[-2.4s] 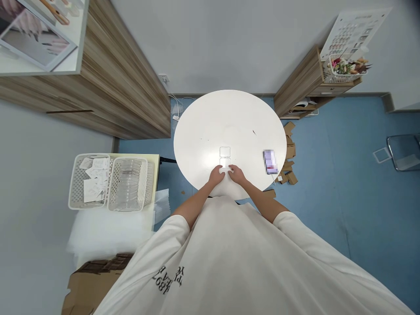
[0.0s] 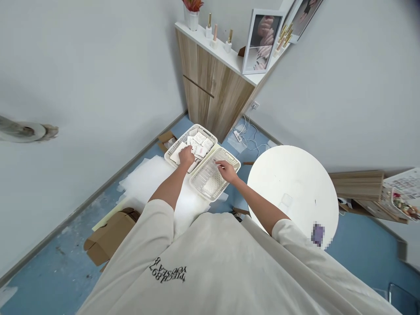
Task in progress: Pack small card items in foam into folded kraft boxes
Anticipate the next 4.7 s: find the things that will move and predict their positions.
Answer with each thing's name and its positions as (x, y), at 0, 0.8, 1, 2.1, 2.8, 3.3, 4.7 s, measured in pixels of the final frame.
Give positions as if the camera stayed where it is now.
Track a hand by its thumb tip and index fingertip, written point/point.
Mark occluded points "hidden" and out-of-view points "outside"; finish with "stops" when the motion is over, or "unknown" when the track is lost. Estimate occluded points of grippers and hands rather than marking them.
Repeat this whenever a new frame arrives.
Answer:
small white card with dark press-on nails: (192, 150) (204, 152) (222, 161) (286, 207) (285, 210) (282, 208) (285, 206)
left hand: (192, 154)/(193, 148) (206, 152)/(207, 150) (221, 161)/(224, 160) (282, 206)/(285, 205) (284, 215)/(283, 207) (282, 207)/(281, 200) (284, 210)/(285, 203)
right hand: (220, 166)/(215, 163) (221, 159)/(218, 161) (230, 159)/(228, 162) (298, 215)/(295, 215) (295, 217)/(291, 216) (294, 214)/(290, 210) (299, 212)/(292, 207)

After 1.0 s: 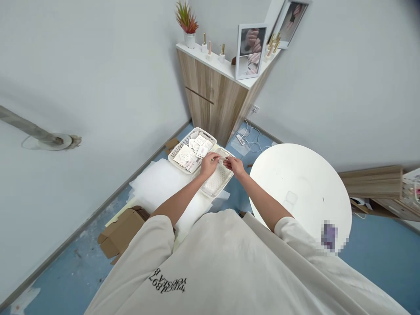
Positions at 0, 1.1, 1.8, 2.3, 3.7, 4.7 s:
small white card with dark press-on nails: (221, 159) (290, 204) (289, 208) (286, 206) (289, 204) (286, 202)
left hand: (219, 158)/(221, 157) (284, 203)/(288, 201) (288, 212)/(287, 205) (286, 204)/(285, 198) (288, 207)/(289, 201) (278, 216)/(284, 212)
right hand: (228, 156)/(226, 159) (302, 211)/(299, 211) (300, 215)/(296, 214) (300, 212)/(296, 208) (304, 209)/(297, 205) (288, 220)/(288, 208)

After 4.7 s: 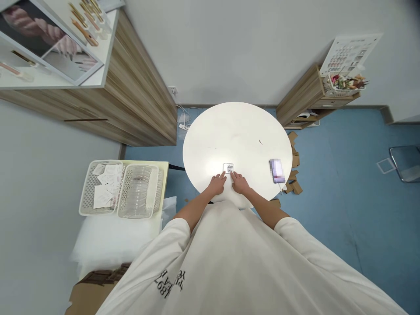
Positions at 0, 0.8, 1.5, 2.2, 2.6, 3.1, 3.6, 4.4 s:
clear plastic hinged case: (228, 168) (207, 164) stops
small white card with dark press-on nails: (229, 168) (208, 164) stops
translucent white foam sheet: hidden hidden hidden hidden hidden (116, 245) (113, 254) (141, 229)
left hand: (223, 188)/(228, 179) (204, 187)/(209, 176) (210, 201)/(212, 190) (197, 234)/(196, 220) (157, 256)/(156, 242) (142, 257)/(141, 243) (117, 265)/(114, 251) (149, 254)/(150, 240)
right hand: (234, 184)/(231, 173) (213, 182)/(211, 168) (226, 194)/(224, 185) (209, 219)/(205, 212) (174, 243)/(172, 235) (152, 255)/(152, 245) (140, 259)/(140, 249) (162, 228)/(162, 212)

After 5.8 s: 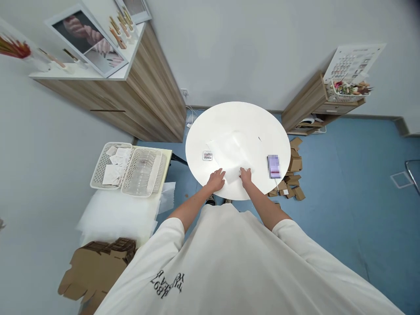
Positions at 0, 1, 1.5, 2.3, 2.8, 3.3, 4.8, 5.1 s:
clear plastic hinged case: (207, 156) (207, 156) (209, 155) (226, 162) (231, 161) (232, 161) (228, 168) hidden
small white card with dark press-on nails: (207, 156) (207, 156) (209, 155) (227, 163) (232, 162) (232, 162) hidden hidden
left hand: (223, 180)/(225, 173) (215, 173)/(219, 169) (204, 161)/(209, 155) (223, 168)/(226, 161) (229, 167)/(233, 160) (227, 166)/(232, 160) (220, 168)/(225, 166) (225, 177)/(232, 174)
right hand: (241, 168)/(249, 164) (235, 179)/(234, 174) (237, 179)/(235, 174) (237, 179)/(236, 173) (239, 180)/(236, 175) (239, 178)/(236, 177) (237, 170)/(236, 171) (236, 169)/(237, 171)

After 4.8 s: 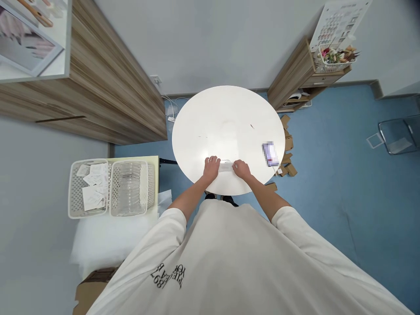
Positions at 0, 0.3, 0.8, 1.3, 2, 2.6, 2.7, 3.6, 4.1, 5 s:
translucent white foam sheet: (224, 156) (223, 155) (223, 154) (223, 158) (220, 159) stops
left hand: (216, 167)/(221, 163) (223, 175)/(229, 171) (223, 171)/(228, 163) (222, 175)/(225, 169) (221, 171)/(223, 170) (219, 173)/(222, 161) (220, 173)/(222, 161) (217, 180)/(223, 171) (215, 180)/(223, 171) (213, 170)/(204, 164)
right hand: (234, 165)/(233, 166) (233, 164)/(234, 165) (233, 163)/(234, 160) (231, 176)/(227, 171) (227, 170)/(225, 169) (226, 163)/(224, 159) (230, 163)/(231, 157) (231, 167)/(233, 165) (225, 170)/(223, 169) (222, 170)/(221, 165)

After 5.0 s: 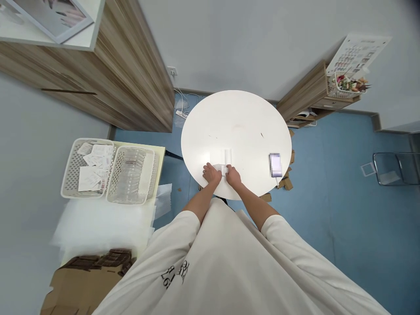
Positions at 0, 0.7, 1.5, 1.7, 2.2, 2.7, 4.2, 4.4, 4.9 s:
translucent white foam sheet: (222, 162) (228, 159) (228, 161) (228, 162) (227, 166) (225, 165) (197, 154) stops
left hand: (218, 171)/(211, 164) (225, 172)/(225, 169) (223, 177)/(230, 167) (223, 174)/(230, 167) (225, 184)/(228, 175) (224, 177)/(221, 163) (196, 171)/(201, 158) stops
right hand: (228, 173)/(227, 168) (229, 173)/(227, 168) (232, 178)/(227, 171) (232, 180)/(227, 172) (231, 181)/(227, 177) (228, 167)/(226, 165) (204, 162)/(204, 152) (204, 163)/(202, 152) (207, 165)/(208, 157)

